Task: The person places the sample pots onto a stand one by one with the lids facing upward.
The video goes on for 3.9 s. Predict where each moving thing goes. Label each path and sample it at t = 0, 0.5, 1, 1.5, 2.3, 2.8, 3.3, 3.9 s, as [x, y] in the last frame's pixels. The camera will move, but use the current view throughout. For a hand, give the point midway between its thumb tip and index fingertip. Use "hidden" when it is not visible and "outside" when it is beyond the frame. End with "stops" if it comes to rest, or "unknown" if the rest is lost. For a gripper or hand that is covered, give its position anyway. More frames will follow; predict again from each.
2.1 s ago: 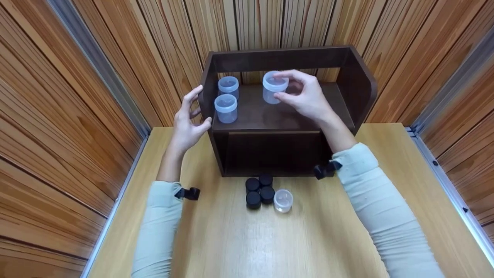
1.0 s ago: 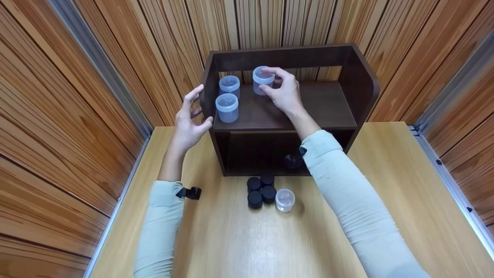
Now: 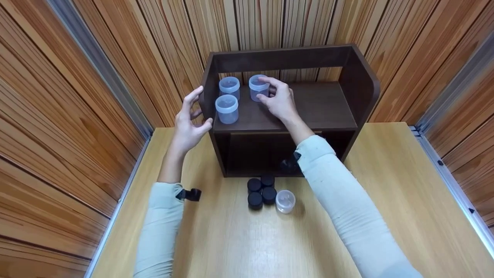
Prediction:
right hand: [261, 88] [263, 86] [270, 87] [278, 91] [295, 108] [303, 129] [312, 145] [310, 166]

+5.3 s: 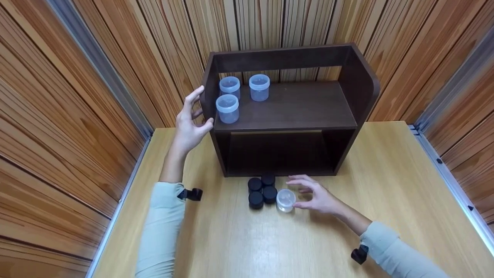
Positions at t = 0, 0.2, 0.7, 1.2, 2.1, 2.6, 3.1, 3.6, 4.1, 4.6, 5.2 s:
clear plastic sample pot: [286, 200] [286, 200] [286, 200] [286, 200] [284, 196] [283, 187] [282, 174] [282, 150] [277, 127] [267, 109] [260, 101]
right hand: [294, 195] [291, 198] [290, 204] [290, 204] [289, 200] [289, 191] [289, 179] [287, 156] [283, 130] [273, 111] [265, 100]

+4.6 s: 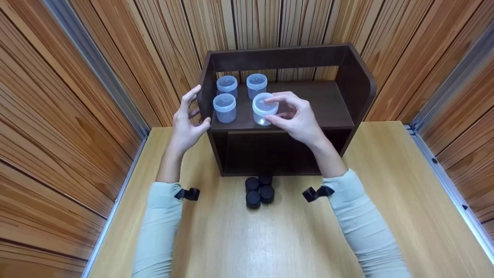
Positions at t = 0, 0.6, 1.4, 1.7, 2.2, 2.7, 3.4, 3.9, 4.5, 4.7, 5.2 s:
clear plastic sample pot: [265, 109] [258, 100] [257, 105] stops
right hand: [270, 111] [262, 100] [261, 104] [262, 105] [262, 105] [266, 105] [288, 110] [301, 122] [291, 147] [286, 155] [278, 168]

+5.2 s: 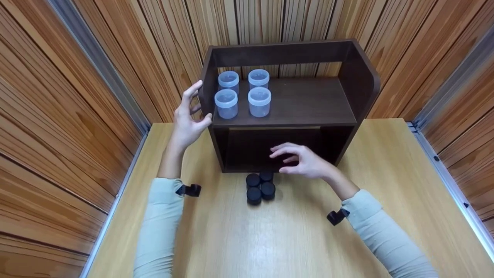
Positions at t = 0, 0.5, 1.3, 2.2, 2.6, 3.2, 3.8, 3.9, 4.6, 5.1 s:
small black sample pot: [266, 176] [266, 176] [266, 176] [266, 176] [268, 174] [271, 167] [273, 156] [274, 153] [287, 123] [294, 96]
right hand: [279, 165] [276, 172] [270, 179] [269, 178] [271, 175] [274, 169] [277, 160] [278, 158] [289, 127] [297, 94]

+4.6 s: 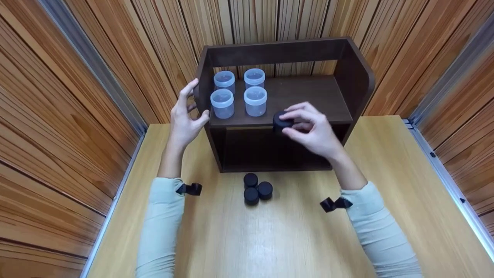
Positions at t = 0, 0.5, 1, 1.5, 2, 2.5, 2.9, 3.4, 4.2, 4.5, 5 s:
small black sample pot: [283, 122] [290, 95] [287, 77] [283, 74] [284, 82] stops
right hand: [286, 125] [292, 93] [289, 74] [285, 73] [286, 79] [286, 79] [288, 79] [296, 81] [308, 97] [310, 110] [306, 134]

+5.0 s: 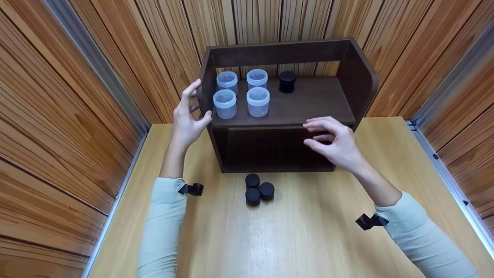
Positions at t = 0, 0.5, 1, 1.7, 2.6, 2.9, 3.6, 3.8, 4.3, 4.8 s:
small black sample pot: [266, 191] [266, 191] [266, 191] [266, 191] [266, 191] [266, 191] [268, 190] [270, 186] [275, 180] [285, 160]
right hand: [308, 135] [300, 151] [289, 165] [278, 182] [270, 194] [271, 195] [272, 194] [274, 191] [279, 183] [291, 165]

